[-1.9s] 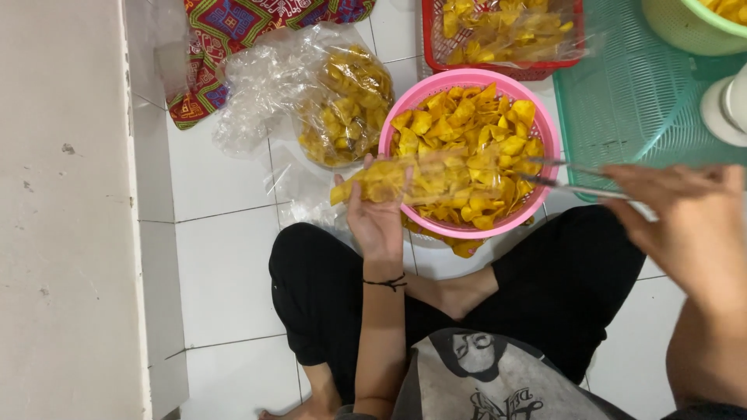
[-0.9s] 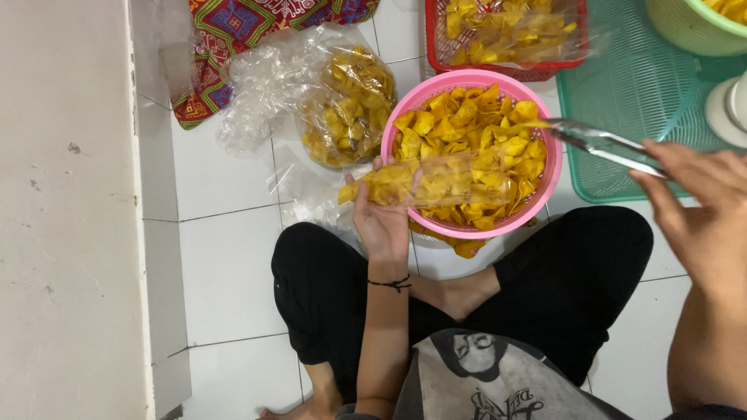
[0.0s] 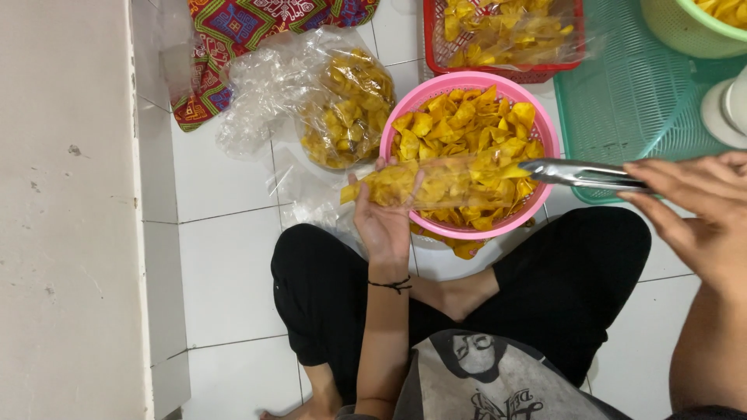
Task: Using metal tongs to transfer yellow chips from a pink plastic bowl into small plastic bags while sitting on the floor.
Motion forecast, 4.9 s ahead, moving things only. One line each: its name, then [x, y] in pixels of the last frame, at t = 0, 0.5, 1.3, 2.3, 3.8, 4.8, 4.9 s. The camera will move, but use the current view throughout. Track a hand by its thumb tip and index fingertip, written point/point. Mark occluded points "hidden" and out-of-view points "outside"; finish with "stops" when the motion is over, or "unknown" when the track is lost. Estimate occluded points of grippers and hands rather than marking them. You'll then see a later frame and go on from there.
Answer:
metal tongs: [595, 176] [527, 192] [521, 185] [523, 188] [499, 205] [515, 197] [523, 198]
small narrow clear bag of chips: [423, 184] [429, 190] [434, 188] [435, 189] [449, 188] stops
yellow chip: [515, 170] [453, 193] [450, 180] [449, 176] [430, 190] [436, 184] [433, 183]
left hand: [366, 183]/[348, 171] [375, 183]/[368, 160] [382, 184]/[365, 165] [388, 184]/[371, 162] [402, 184]/[420, 159] [393, 182]/[386, 154] [391, 182]/[379, 157]
right hand: [627, 197]/[628, 169] [560, 199]/[555, 185] [550, 195]/[550, 181] [550, 200]/[552, 183] [533, 214]/[522, 200] [547, 216]/[540, 185] [555, 227]/[549, 187]

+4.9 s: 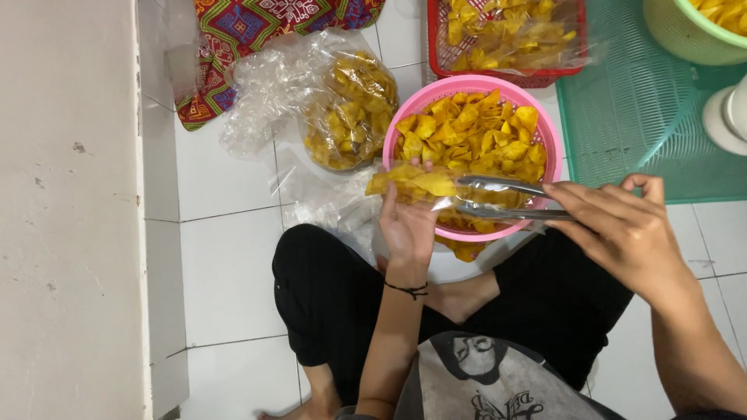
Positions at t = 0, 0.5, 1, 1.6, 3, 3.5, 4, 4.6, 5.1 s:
metal tongs: [525, 201] [525, 206] [519, 197] [550, 173] [548, 166] [563, 171] [579, 177] [505, 190] [512, 195]
small narrow clear bag of chips: [446, 192] [446, 191] [446, 193] [405, 182] [411, 185] [408, 182] [412, 182] [452, 192] [454, 193]
yellow chip: [435, 184] [434, 183] [424, 183] [366, 180] [377, 182] [375, 181] [381, 180] hidden hidden
left hand: [393, 183]/[382, 158] [391, 181]/[399, 155] [392, 180]/[407, 157] [341, 188]/[338, 169] [351, 188]/[354, 169] [348, 187]/[343, 169] [351, 186]/[348, 168] [393, 183]/[410, 159] [401, 182]/[410, 159]
right hand: [557, 230]/[551, 189] [565, 224]/[554, 198] [555, 208]/[550, 188] [575, 189]/[568, 160] [563, 183]/[555, 153] [590, 182]/[583, 162] [624, 195]/[617, 170] [540, 197]/[528, 181] [552, 203]/[541, 187]

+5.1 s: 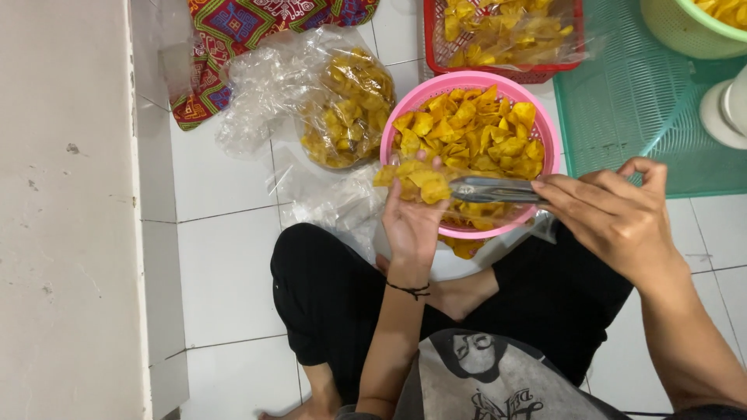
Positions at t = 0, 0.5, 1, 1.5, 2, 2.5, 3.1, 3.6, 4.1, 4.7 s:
metal tongs: [511, 191] [585, 150] [557, 197] [562, 185] [607, 149] [597, 169] [537, 184] [538, 183] [576, 179] [548, 205]
small narrow clear bag of chips: [453, 190] [436, 173] [427, 165] [429, 167] [427, 170] [429, 169] [451, 182] [447, 180] [432, 171] [432, 172]
left hand: [399, 179]/[408, 156] [380, 181]/[376, 159] [367, 182]/[372, 172] [370, 182]/[375, 171] [368, 184]/[366, 164] [370, 183]/[367, 162] [399, 184]/[410, 163] [396, 182]/[406, 166] [374, 181]/[387, 167] [373, 182]/[385, 168]
right hand: [551, 198]/[540, 183] [626, 177]/[627, 147] [590, 208]/[576, 186] [592, 201]/[582, 179] [638, 172]/[642, 145] [639, 183]/[639, 164] [581, 181]/[568, 179] [584, 180]/[568, 175] [602, 195]/[598, 173] [563, 219]/[566, 198]

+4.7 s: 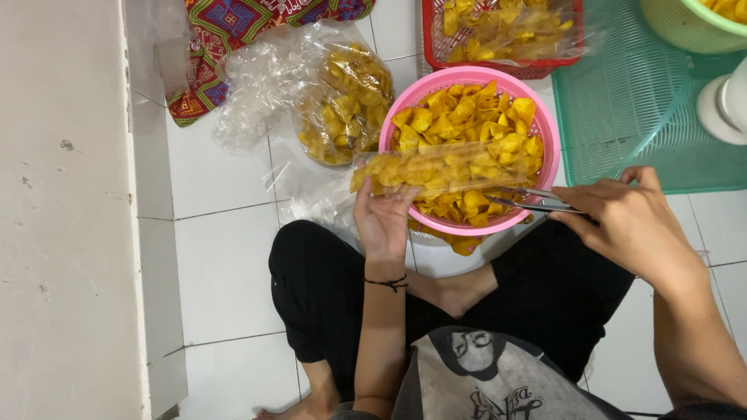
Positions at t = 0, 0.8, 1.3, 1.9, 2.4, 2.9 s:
metal tongs: [546, 202] [558, 196] [579, 168] [635, 151] [606, 178] [571, 182]
yellow chip: hidden hidden hidden [526, 123] [505, 165] [475, 177]
left hand: [370, 180]/[382, 165] [368, 181]/[369, 157] [370, 180]/[370, 156] [368, 180]/[368, 156] [370, 180]/[368, 157] [382, 180]/[392, 161]
right hand: [561, 216]/[564, 195] [593, 208]/[582, 189] [620, 183]/[613, 165] [676, 183]/[685, 145] [654, 206]/[653, 168] [619, 202]/[613, 178]

